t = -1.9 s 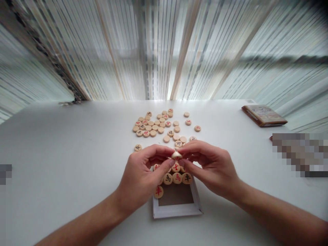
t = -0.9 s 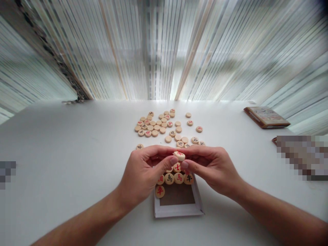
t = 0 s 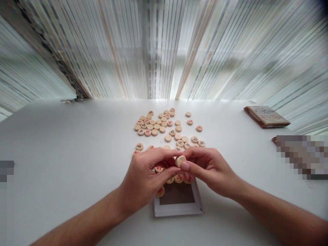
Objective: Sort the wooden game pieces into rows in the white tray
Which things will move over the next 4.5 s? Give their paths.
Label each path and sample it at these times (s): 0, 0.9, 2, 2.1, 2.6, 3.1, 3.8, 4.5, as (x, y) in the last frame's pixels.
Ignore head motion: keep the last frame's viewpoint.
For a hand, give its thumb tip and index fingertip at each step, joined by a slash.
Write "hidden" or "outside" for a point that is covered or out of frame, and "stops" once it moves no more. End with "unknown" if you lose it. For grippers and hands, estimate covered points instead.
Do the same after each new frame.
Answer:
round wooden piece with red character: (180, 161) (183, 164) (179, 157) (179, 158) (181, 164) (176, 178) (161, 194) (160, 193)
left hand: (183, 168)/(185, 155) (186, 171)/(193, 159) (183, 164)/(182, 155) (182, 163)/(182, 155) (168, 157)/(176, 148) (155, 143)/(161, 139) (156, 145)/(163, 143) (156, 145)/(163, 142)
right hand: (177, 174)/(180, 170) (180, 171)/(186, 171) (180, 167)/(176, 160) (183, 159)/(175, 160) (179, 171)/(175, 157) (176, 184)/(173, 176) (162, 201)/(157, 196) (162, 200)/(158, 196)

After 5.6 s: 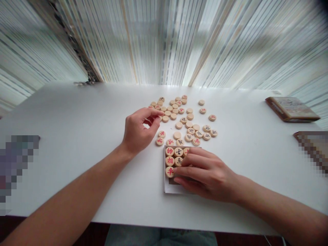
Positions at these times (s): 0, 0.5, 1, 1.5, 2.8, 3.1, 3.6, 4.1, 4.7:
left hand: (160, 118)/(164, 116) (160, 118)/(164, 117) (160, 118)/(164, 116) (156, 115)/(160, 113) (143, 108)/(148, 109) (149, 115)/(153, 116) (157, 124)/(159, 124) (151, 117)/(154, 117) (152, 117)/(156, 116)
right hand: (178, 178)/(174, 176) (175, 176)/(172, 175) (175, 177)/(173, 176) (189, 154)/(190, 156) (209, 120)/(206, 127) (206, 123)/(204, 129) (206, 123)/(204, 131) (220, 111)/(208, 119) (197, 125)/(189, 120)

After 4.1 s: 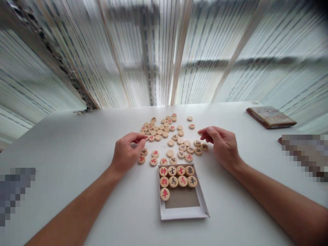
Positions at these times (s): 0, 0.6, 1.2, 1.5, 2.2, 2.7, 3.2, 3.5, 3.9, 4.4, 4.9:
round wooden piece with black character: (181, 154) (181, 154) (181, 154) (181, 154) (181, 154) (181, 154) (176, 151) (175, 151) (175, 152) (169, 158) (168, 157)
left hand: (144, 139)/(147, 138) (145, 139)/(149, 137) (147, 140)/(151, 138) (149, 140)/(154, 139) (151, 140)/(155, 139) (152, 143)/(158, 143) (153, 148)/(159, 147) (153, 147)/(158, 147) (153, 147)/(158, 146) (171, 160)/(174, 159) (174, 158)/(172, 155)
right hand: (205, 128)/(198, 135) (187, 142)/(180, 138) (181, 143)/(176, 141) (183, 136)/(178, 135) (176, 141)/(176, 137) (177, 140)/(177, 139) (176, 149)/(177, 150) (176, 153)/(174, 150) (176, 153)/(174, 150) (173, 162)/(163, 157) (170, 161)/(170, 150)

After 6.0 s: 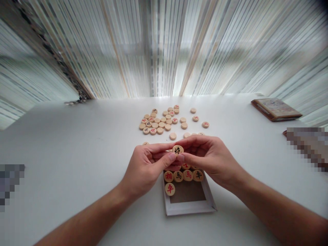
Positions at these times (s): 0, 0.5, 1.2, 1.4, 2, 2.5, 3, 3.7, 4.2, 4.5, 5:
left hand: (185, 156)/(183, 145) (187, 163)/(188, 151) (180, 151)/(182, 144) (179, 153)/(179, 144) (179, 154)/(177, 140) (179, 153)/(179, 147) (180, 160)/(181, 145) (183, 164)/(186, 152) (184, 160)/(180, 148) (179, 155)/(177, 147) (172, 153)/(175, 148)
right hand: (175, 163)/(175, 146) (179, 166)/(181, 152) (176, 159)/(176, 145) (179, 154)/(179, 147) (178, 156)/(175, 142) (175, 161)/(172, 151) (174, 165)/(176, 159) (175, 161)/(181, 163) (176, 174)/(173, 153) (176, 157)/(172, 151) (175, 165)/(173, 149)

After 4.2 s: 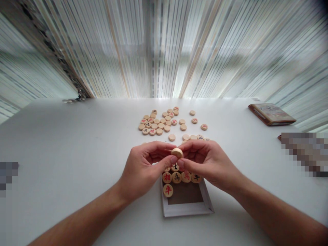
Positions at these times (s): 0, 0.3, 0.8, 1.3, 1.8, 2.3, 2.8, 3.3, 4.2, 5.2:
round wooden piece with black character: (177, 153) (176, 151) (176, 154) (176, 157) (186, 184) (181, 194) (179, 191) stops
left hand: (183, 162)/(180, 149) (178, 156)/(177, 149) (172, 155)/(175, 150) (179, 158)/(175, 149) (165, 146)/(169, 147) (165, 148)/(169, 148) (165, 148)/(169, 148) (165, 147)/(169, 147) (142, 127)/(145, 127) (151, 136)/(153, 128)
right hand: (175, 175)/(173, 154) (175, 158)/(171, 153) (174, 166)/(173, 151) (176, 162)/(173, 158) (190, 189)/(186, 189) (185, 197)/(181, 201) (182, 195)/(180, 200) (181, 195)/(178, 198) (169, 130)/(169, 134) (172, 135)/(172, 140)

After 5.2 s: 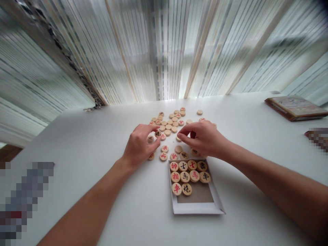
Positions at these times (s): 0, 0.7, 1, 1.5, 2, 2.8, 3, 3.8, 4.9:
round wooden piece with black character: (158, 134) (170, 144) (171, 144) (171, 144) (170, 140) (173, 144) (173, 143) (170, 145) (170, 141)
left hand: (159, 137)/(160, 129) (173, 148)/(170, 137) (172, 144)/(173, 142) (177, 147)/(174, 139) (175, 146)/(174, 134) (180, 154)/(179, 139) (180, 153)/(177, 139) (175, 144)/(176, 139) (176, 147)/(174, 136)
right hand: (179, 135)/(179, 140) (168, 145)/(171, 148) (167, 147)/(170, 147) (167, 146)/(169, 146) (169, 146)/(165, 141) (168, 150)/(174, 151) (168, 150)/(173, 152) (167, 147)/(167, 148) (169, 152)/(167, 144)

